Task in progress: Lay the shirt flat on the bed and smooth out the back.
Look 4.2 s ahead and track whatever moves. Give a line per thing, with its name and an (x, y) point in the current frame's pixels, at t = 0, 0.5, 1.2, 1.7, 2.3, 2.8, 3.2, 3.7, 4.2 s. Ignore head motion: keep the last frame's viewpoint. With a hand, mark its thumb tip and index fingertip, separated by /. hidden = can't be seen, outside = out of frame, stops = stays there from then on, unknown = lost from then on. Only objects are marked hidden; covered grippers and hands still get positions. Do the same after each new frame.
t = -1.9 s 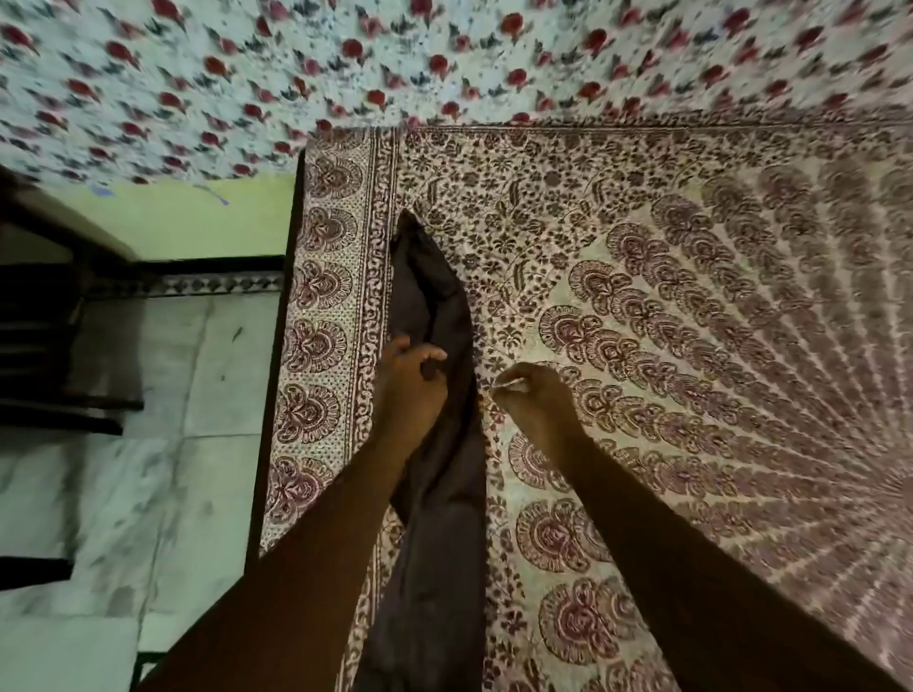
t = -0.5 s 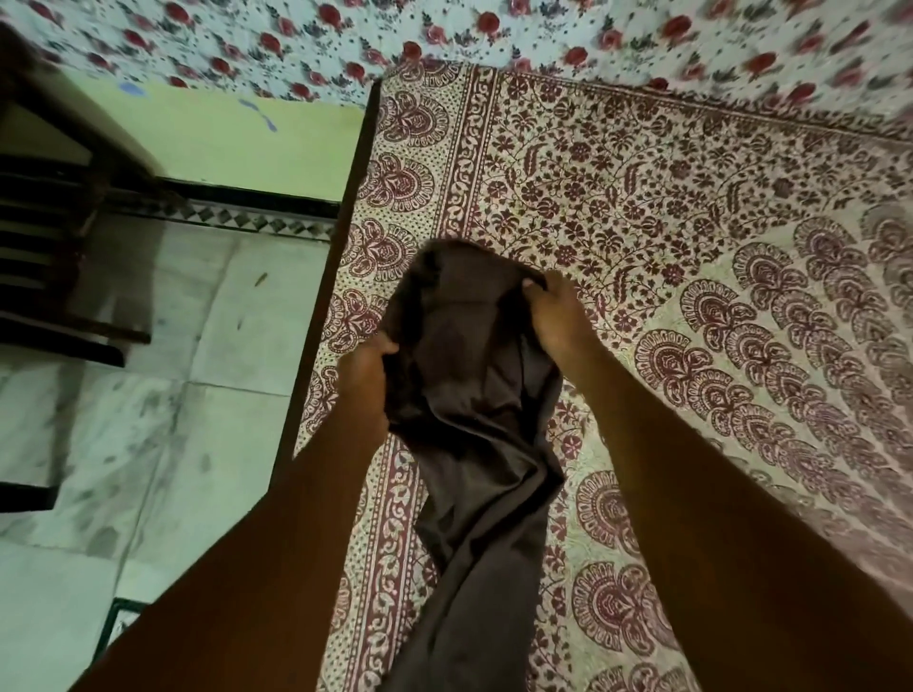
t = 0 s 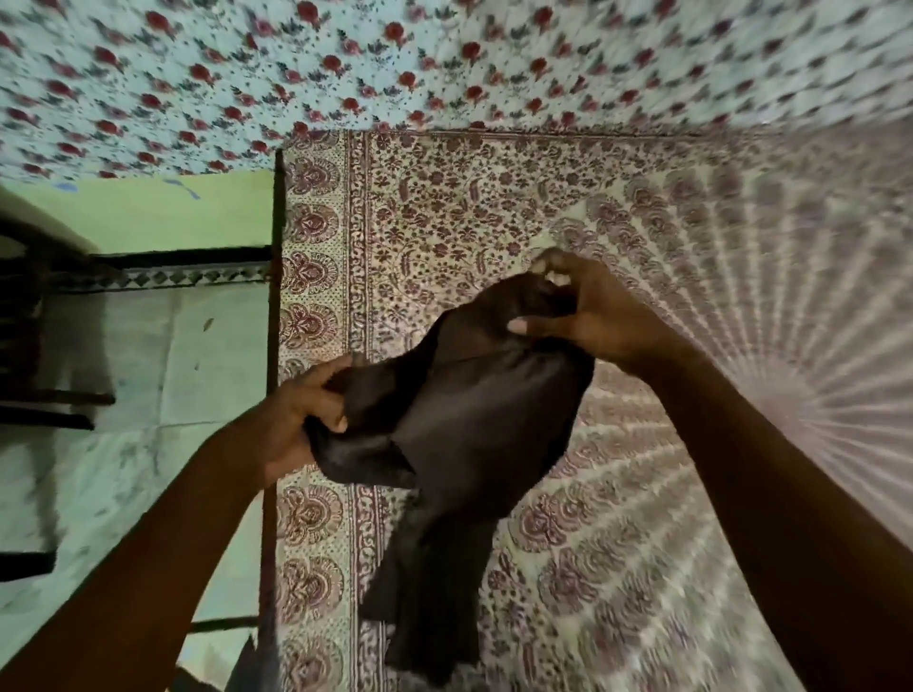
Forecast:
dark brown long-sleeved shirt: (464, 442) outside hidden hidden hidden hidden outside (765, 472) (687, 424)
left hand: (350, 439)/(372, 385) (489, 480)/(457, 465) unknown
right hand: (514, 328)/(533, 292) outside unknown

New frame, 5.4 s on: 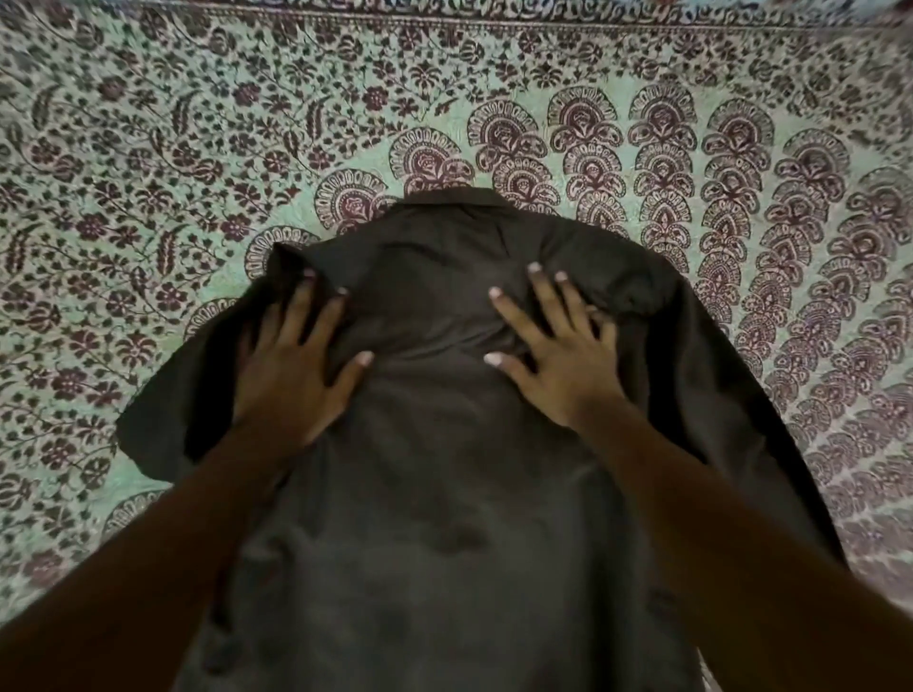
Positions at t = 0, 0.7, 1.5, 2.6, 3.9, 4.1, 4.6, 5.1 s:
dark brown long-sleeved shirt: (449, 514) (449, 514) (449, 514) (449, 514) (449, 514) (437, 535) (461, 568) (460, 599)
left hand: (363, 358)/(338, 297) (409, 404)/(381, 314) (409, 454)/(386, 312) (340, 634)/(281, 566) outside outside outside outside
right hand: (493, 355)/(506, 292) (573, 314)/(610, 266) (486, 426)/(510, 361) (524, 574)/(566, 501) outside outside outside outside

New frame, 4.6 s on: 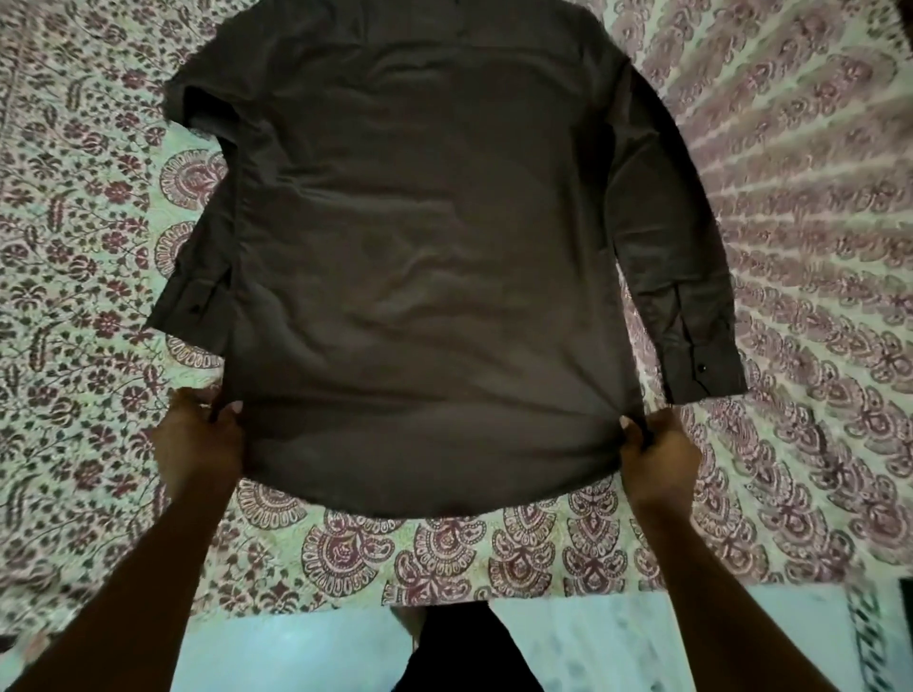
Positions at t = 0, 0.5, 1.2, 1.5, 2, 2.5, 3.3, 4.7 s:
dark brown long-sleeved shirt: (428, 257) (424, 250) (424, 250) (424, 250) (424, 250) (424, 250) (424, 250) (420, 240)
left hand: (234, 412)/(212, 410) (384, 474)/(328, 359) (374, 502)/(323, 354) (374, 503)/(325, 354) (445, 446)/(411, 334) (503, 379)/(472, 243) (500, 366)/(464, 245) (531, 405)/(524, 331)
right hand: (631, 422)/(642, 435) (464, 411)/(479, 358) (451, 449)/(477, 392) (479, 442)/(527, 383) (529, 395)/(569, 351) (580, 312)/(611, 276) (503, 178)/(516, 136) (687, 325)/(754, 329)

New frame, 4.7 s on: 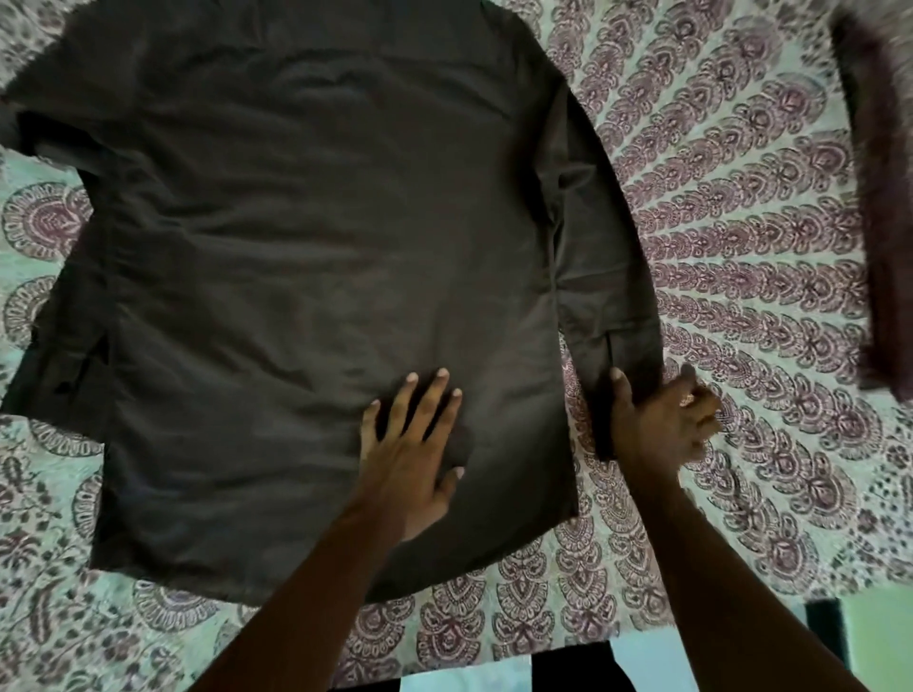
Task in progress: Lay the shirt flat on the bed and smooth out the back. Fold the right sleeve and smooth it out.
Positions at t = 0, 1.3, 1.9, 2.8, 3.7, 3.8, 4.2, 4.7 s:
dark brown long-sleeved shirt: (335, 293) (617, 149) (589, 151) (391, 230) stops
left hand: (460, 473)/(453, 391) (705, 132)/(676, 90) (701, 135)/(674, 88) (701, 142)/(672, 88) (498, 140)/(474, 99) (492, 139)/(471, 97) stops
right hand: (618, 378)/(680, 380) (895, 125)/outside (859, 113)/(909, 75) (758, 157)/(765, 121) (595, 105)/(609, 64) (540, 98)/(547, 54) (630, 106)/(658, 74) (615, 123)/(636, 77)

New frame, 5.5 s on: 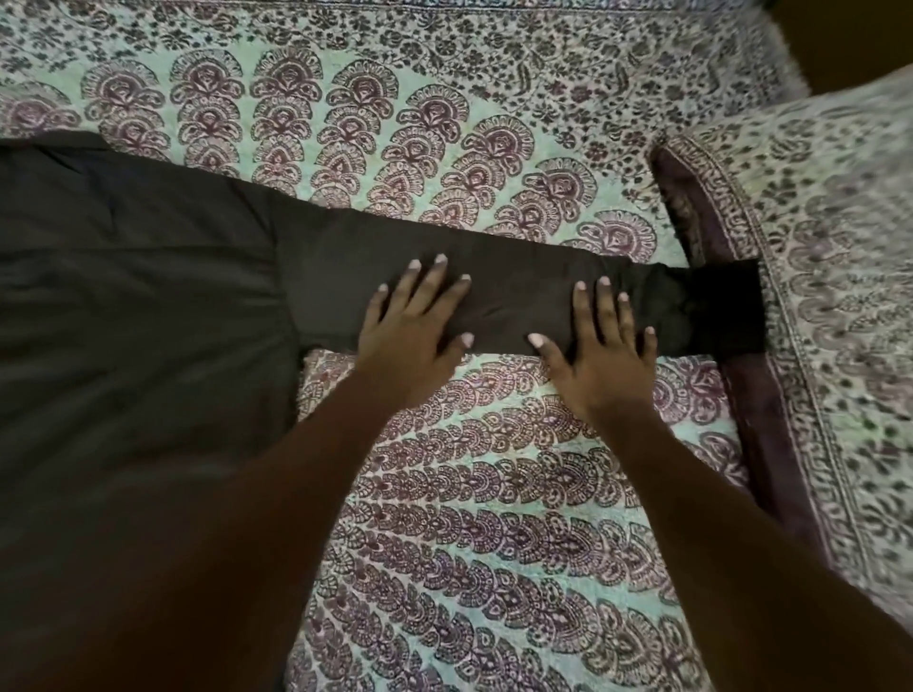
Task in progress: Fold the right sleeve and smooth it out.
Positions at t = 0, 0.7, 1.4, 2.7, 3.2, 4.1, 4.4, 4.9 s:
left hand: (468, 329)/(461, 275) (499, 341)/(482, 280) (500, 341)/(485, 280) (272, 480)/(244, 420) (180, 604)/(140, 528) outside outside outside
right hand: (540, 335)/(586, 286) (593, 312)/(631, 267) (612, 313)/(660, 269) (336, 344)/(336, 277) (217, 483)/(195, 413) outside/(167, 615) outside outside

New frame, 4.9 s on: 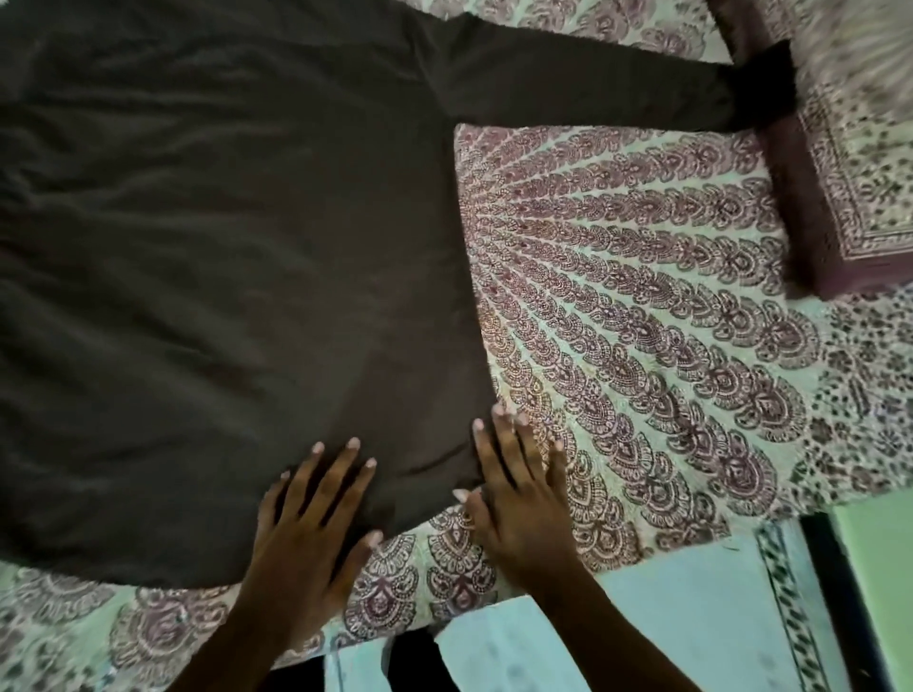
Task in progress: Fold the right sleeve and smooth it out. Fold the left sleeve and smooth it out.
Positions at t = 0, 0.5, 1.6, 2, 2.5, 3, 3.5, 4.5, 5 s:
dark brown long-sleeved shirt: (221, 250) (221, 250) (221, 250) (221, 250) (221, 250) (221, 250) (221, 250) (257, 262) (195, 234)
left hand: (375, 527)/(363, 466) (222, 521)/(194, 453) (154, 514)/(139, 400) (149, 526)/(134, 393) (109, 458)/(69, 360) (100, 472)/(68, 350) (70, 501)/(81, 418) outside outside
right hand: (470, 484)/(485, 423) (378, 459)/(405, 399) (368, 444)/(423, 405) (262, 426)/(283, 368) (160, 323)/(201, 265) (303, 425)/(356, 382) (293, 429)/(348, 383) (43, 377)/(57, 302) outside

